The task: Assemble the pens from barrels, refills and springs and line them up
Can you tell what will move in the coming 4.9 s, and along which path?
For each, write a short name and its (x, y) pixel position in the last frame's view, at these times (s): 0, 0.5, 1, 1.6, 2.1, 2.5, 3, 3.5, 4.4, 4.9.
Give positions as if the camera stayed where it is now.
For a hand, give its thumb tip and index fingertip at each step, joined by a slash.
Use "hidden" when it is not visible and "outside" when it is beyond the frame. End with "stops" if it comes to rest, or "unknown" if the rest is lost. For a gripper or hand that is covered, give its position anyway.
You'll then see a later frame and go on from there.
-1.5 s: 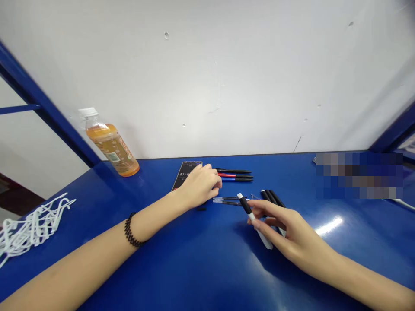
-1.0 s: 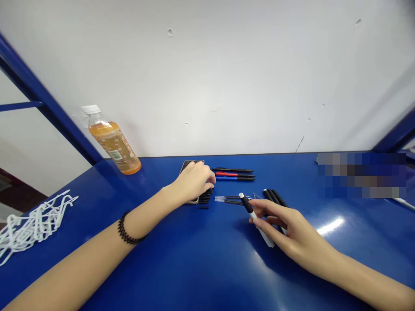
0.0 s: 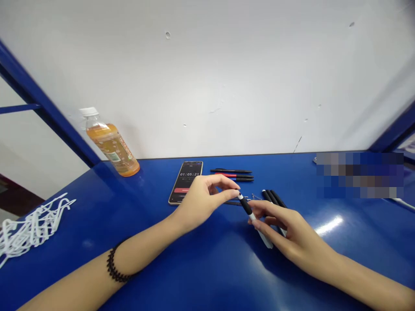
white pen barrel with black grip: (254, 219) (272, 197) (271, 200) (259, 215) (226, 207) (215, 207) (218, 220) stops
thin pen refill: (236, 203) (242, 204) (241, 200) (239, 179) (223, 173) (236, 194) (242, 211) (242, 215) (241, 210) (241, 215)
small metal spring: hidden hidden hidden hidden hidden (253, 194) (249, 209) (245, 214) (245, 209) (244, 214)
black pen tip cone: hidden hidden hidden hidden hidden hidden hidden hidden (264, 208) (254, 214)
left hand: (240, 190)/(238, 191) (238, 202)/(241, 202) (236, 192)/(234, 198) (243, 184)/(241, 187) (231, 191)/(230, 194) (225, 205)/(233, 197) (230, 217)/(241, 213) (231, 222)/(243, 218) (227, 219)/(241, 211) (229, 222)/(243, 215)
right hand: (255, 219)/(243, 208) (271, 197)/(264, 185) (271, 199)/(262, 187) (261, 215)/(249, 201) (261, 190)/(261, 194) (257, 188)/(257, 193) (255, 210)/(249, 211) (253, 214)/(246, 217) (267, 213)/(264, 213) (252, 220)/(253, 218)

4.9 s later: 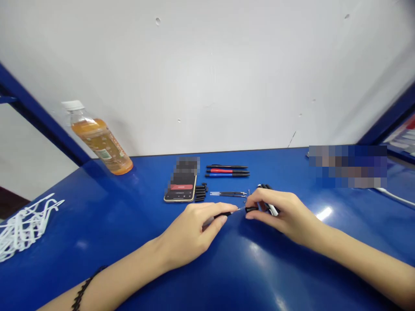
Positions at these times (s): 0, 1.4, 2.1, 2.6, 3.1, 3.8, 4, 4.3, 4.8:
white pen barrel with black grip: (214, 218) (220, 224) (216, 221) (217, 225) (224, 225) (237, 221) (235, 212) (234, 211) (232, 210)
black pen tip cone: (251, 209) (249, 217) (248, 210) (246, 215) (244, 224) hidden hidden hidden hidden
left hand: (226, 218)/(240, 210) (233, 225)/(237, 217) (229, 222)/(242, 215) (231, 225)/(236, 219) (228, 229)/(234, 228) (230, 224)/(234, 241) (222, 216)/(231, 211) (217, 195)/(236, 235) (210, 218)/(223, 206)
right hand: (249, 214)/(250, 213) (246, 223)/(242, 223) (246, 216)/(242, 210) (246, 220)/(242, 220) (240, 212)/(248, 244) (267, 218)/(257, 218) (255, 202)/(277, 229) (269, 211)/(261, 210) (250, 202)/(273, 223)

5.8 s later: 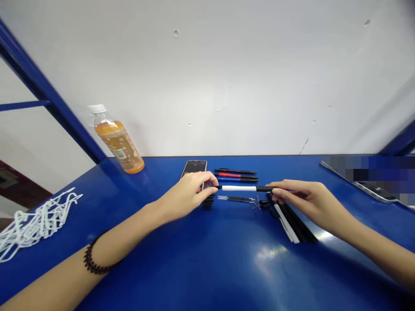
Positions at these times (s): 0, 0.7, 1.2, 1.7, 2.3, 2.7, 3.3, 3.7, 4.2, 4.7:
black pen barrel: hidden hidden hidden (300, 223) (300, 223) (293, 219) (265, 231) (254, 237) (264, 228) (264, 227)
black pen tip cone: (272, 189) hidden hidden hidden (258, 185) stops
left hand: (216, 188)/(217, 189) (220, 183)/(218, 181) (221, 181)/(220, 180) (224, 183)/(226, 184) (205, 194)/(207, 198) (206, 208)/(209, 210) (229, 205)/(238, 196) (236, 206)/(237, 202) (218, 187)/(221, 187) (216, 186)/(217, 193)
right hand: (274, 191)/(266, 193) (271, 195)/(266, 204) (273, 191)/(265, 196) (259, 184)/(257, 186) (286, 200)/(283, 196) (289, 205)/(281, 198) (263, 220)/(252, 219) (251, 235)/(244, 234) (260, 221)/(252, 218) (260, 220)/(251, 215)

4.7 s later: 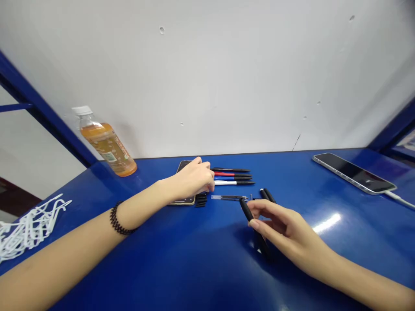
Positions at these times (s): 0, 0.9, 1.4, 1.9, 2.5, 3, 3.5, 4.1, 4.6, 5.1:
black pen barrel: (254, 226) (250, 230) (252, 228) (274, 204) (260, 222) (258, 219) (210, 208) (209, 214) (210, 217) (228, 209)
thin pen refill: (228, 199) (228, 199) (233, 199) (237, 199) (227, 177) (239, 188) (229, 197) (231, 205) (232, 203) (235, 202)
left hand: (209, 186)/(210, 193) (228, 192)/(234, 188) (238, 199)/(241, 200) (232, 198)/(230, 200) (226, 173)/(227, 180) (255, 209)/(251, 199) (221, 207)/(226, 207) (224, 213)/(228, 217) (229, 215)/(231, 216) (245, 211)/(239, 216)
right hand: (251, 219)/(243, 215) (249, 223)/(240, 217) (250, 223)/(241, 217) (270, 190)/(263, 182) (255, 216)/(247, 212) (254, 219)/(253, 211) (254, 210)/(252, 203) (252, 202)/(253, 206) (252, 206)/(245, 206) (250, 213)/(248, 216)

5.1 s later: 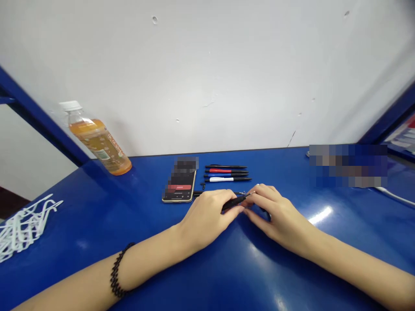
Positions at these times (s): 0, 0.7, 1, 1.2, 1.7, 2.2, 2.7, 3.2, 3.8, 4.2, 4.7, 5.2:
black pen barrel: (226, 206) (216, 213) (214, 209) (216, 214) (223, 223) (220, 214) (217, 217) (219, 217) (229, 220) (233, 220) (231, 226) (231, 219)
thin pen refill: (233, 198) (237, 197) (234, 197) (237, 202) (238, 203) (239, 204) (243, 206) hidden hidden hidden hidden hidden
small metal spring: (243, 198) (246, 196) (248, 195) (244, 199) (242, 217) (243, 202) (247, 204) hidden hidden hidden hidden hidden
black pen tip cone: hidden hidden hidden hidden hidden (258, 202) (254, 200) (247, 207) (249, 214) hidden hidden hidden
left hand: (242, 207)/(236, 212) (236, 211)/(229, 223) (229, 206)/(234, 216) (231, 210)/(235, 221) (233, 221)/(239, 225) (225, 213)/(238, 209) (228, 215)/(239, 207) (226, 217)/(237, 213) (235, 222)/(232, 227) (228, 227)/(236, 229) (233, 232)/(239, 238) (228, 222)/(232, 227)
right hand: (247, 208)/(245, 211) (243, 215)/(237, 215) (253, 194)/(251, 196) (252, 198)/(250, 201) (247, 216)/(243, 222) (264, 206)/(264, 206) (255, 199)/(248, 200) (250, 207)/(250, 208) (250, 218)/(249, 217) (246, 214)/(257, 241) (252, 220)/(269, 249) (264, 221)/(263, 232)

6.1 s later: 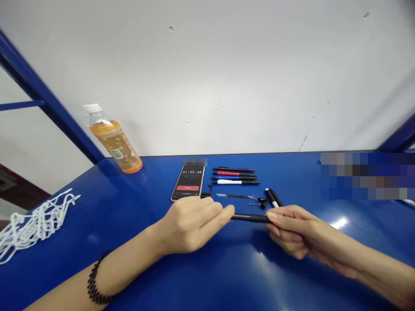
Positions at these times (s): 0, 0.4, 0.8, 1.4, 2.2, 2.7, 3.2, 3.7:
black pen barrel: (241, 218) (240, 200) (245, 202) (238, 204) (243, 199) (242, 195) (244, 203) (246, 199)
black pen push button: hidden hidden hidden hidden (207, 193) (215, 194) (218, 204) (220, 195)
left hand: (224, 221)/(233, 213) (210, 181)/(215, 183) (224, 192)/(228, 209) (219, 201)/(227, 194) (205, 190)/(207, 194) (211, 194)/(212, 198) (214, 204)/(219, 210) (221, 195)/(221, 192)
right hand: (265, 215)/(286, 238) (269, 208)/(268, 221) (277, 209)/(263, 200) (264, 214)/(250, 209) (276, 205)/(260, 197) (275, 203)/(260, 194) (274, 208)/(262, 207) (271, 205)/(260, 206)

